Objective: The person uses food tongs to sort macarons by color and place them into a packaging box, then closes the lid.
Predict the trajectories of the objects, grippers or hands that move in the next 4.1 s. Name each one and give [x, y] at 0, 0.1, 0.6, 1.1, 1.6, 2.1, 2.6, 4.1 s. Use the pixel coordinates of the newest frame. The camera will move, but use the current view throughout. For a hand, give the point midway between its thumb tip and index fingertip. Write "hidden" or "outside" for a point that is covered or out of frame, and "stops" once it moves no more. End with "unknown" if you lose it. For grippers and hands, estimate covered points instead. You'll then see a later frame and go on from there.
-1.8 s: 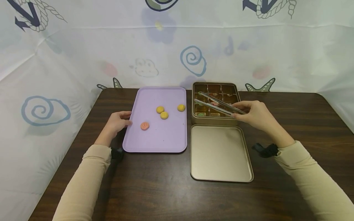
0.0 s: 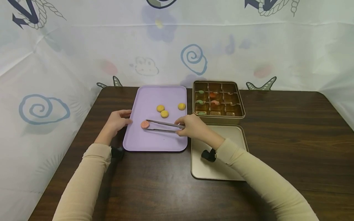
metal food tongs: [174, 128] [174, 128] [175, 128] [184, 119] [208, 110] [234, 114] [238, 116] [232, 105]
pink macaron: [145, 125] [145, 125] [146, 124] [155, 112] [178, 99] [200, 112] stops
right hand: [171, 129] [171, 129] [172, 129] [183, 120] [209, 111] [235, 115] [238, 118] [229, 105]

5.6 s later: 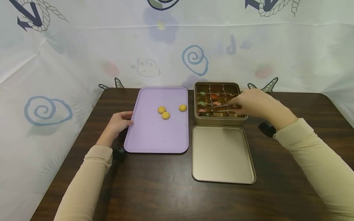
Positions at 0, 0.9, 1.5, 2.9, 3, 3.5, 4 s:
metal food tongs: [229, 107] [252, 117] [253, 119] [194, 112] [190, 113] [184, 113] [181, 114]
pink macaron: [202, 110] [220, 110] [218, 115] stops
right hand: [227, 109] [253, 119] [252, 121] [192, 115] [189, 116] [182, 116] [179, 117]

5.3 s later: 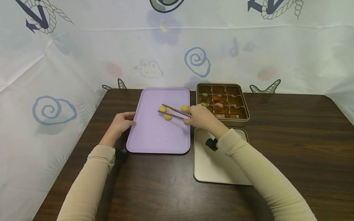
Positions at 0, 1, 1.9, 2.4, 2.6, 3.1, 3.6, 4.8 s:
metal food tongs: [183, 115] [230, 96] [255, 104] [253, 104] [253, 104] [250, 100] [232, 102] [195, 124]
yellow macaron: [163, 109] [206, 79] [233, 89] hidden hidden hidden hidden hidden
right hand: [180, 118] [226, 96] [251, 104] [250, 105] [251, 105] [247, 102] [230, 104] [193, 127]

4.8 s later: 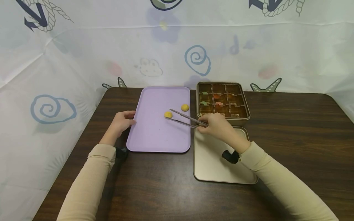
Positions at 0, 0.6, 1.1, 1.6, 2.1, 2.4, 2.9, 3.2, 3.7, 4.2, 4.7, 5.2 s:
metal food tongs: [195, 123] [193, 124] [192, 124] [194, 121] [216, 110] [235, 108] [259, 113] [262, 116] [262, 116] [256, 114] [240, 114] [217, 119]
yellow macaron: [168, 115] [168, 115] [169, 114] [170, 109] [189, 95] [207, 91] [233, 95] [235, 98] [233, 103] stops
right hand: [193, 126] [191, 126] [190, 126] [194, 123] [216, 113] [234, 111] [257, 115] [260, 117] [260, 118] [255, 117] [238, 116] [215, 121]

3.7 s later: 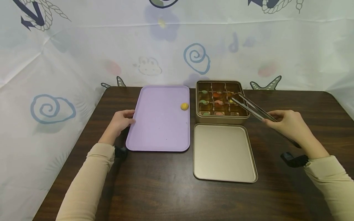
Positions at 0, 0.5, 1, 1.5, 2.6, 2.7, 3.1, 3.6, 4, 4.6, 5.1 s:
metal food tongs: [262, 115] [256, 113] [240, 112] [216, 118] [197, 121] [196, 121] [194, 120] [194, 122] [194, 123] stops
yellow macaron: [185, 106] [185, 106] [185, 106] [185, 106] [185, 106] [185, 106] [185, 106] [179, 108] [177, 110] [173, 114] [172, 115]
right hand: [260, 116] [255, 115] [238, 115] [215, 120] [198, 127] [197, 127] [194, 127] [194, 127] [195, 128] [198, 131] [197, 131]

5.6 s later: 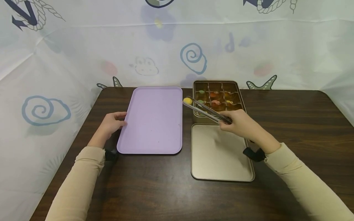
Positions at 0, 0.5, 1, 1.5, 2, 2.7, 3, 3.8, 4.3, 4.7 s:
metal food tongs: [216, 117] [251, 118] [266, 124] [267, 123] [265, 123] [270, 117] [277, 117] [282, 121] stops
yellow macaron: [188, 101] [223, 99] [236, 105] [232, 113] stops
right hand: [214, 119] [250, 120] [264, 125] [265, 125] [263, 125] [269, 121] [274, 120] [280, 122] stops

